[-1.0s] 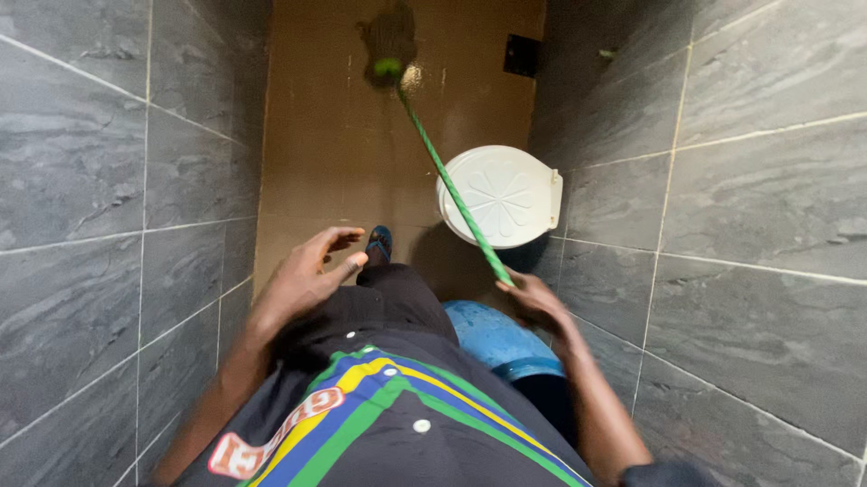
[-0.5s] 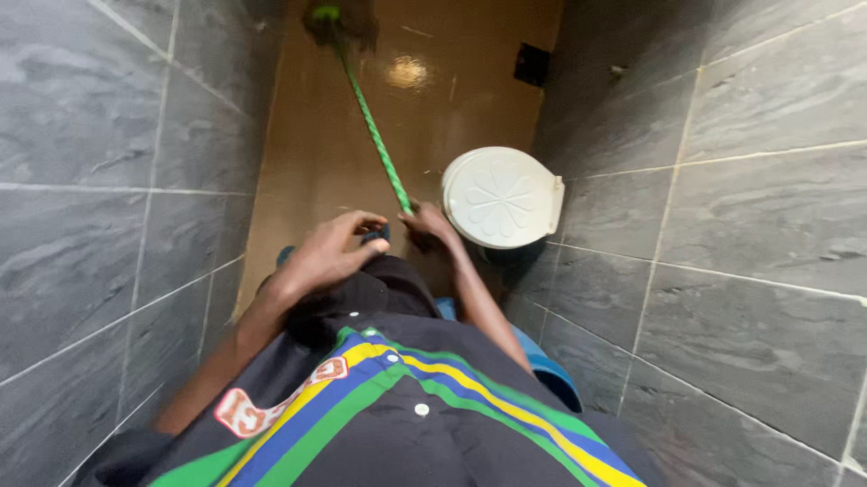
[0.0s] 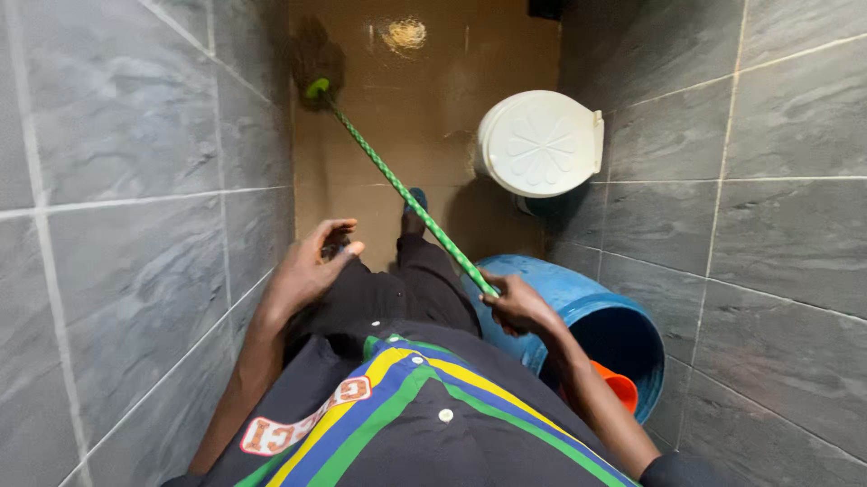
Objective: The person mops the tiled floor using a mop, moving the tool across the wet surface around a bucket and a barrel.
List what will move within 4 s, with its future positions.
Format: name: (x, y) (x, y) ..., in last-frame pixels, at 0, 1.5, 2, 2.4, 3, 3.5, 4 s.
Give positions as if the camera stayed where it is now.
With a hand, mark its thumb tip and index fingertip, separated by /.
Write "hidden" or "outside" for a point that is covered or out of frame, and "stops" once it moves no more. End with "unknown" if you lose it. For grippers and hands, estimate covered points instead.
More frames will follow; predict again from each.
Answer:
mop with green patterned handle: (386, 172) (330, 168) (341, 162) (313, 205) (427, 229) (596, 250) (533, 231)
left hand: (361, 246)/(353, 224) (381, 288)/(371, 259) (412, 262)/(390, 250) (382, 288)/(363, 286) (514, 262)/(496, 240) (435, 311)/(417, 287) (362, 350)/(350, 336)
right hand: (478, 296)/(470, 267) (366, 296)/(361, 304) (395, 280)/(387, 289) (350, 342)/(345, 336) (540, 298)/(536, 284) (854, 286)/(855, 295) (637, 209)/(625, 219)

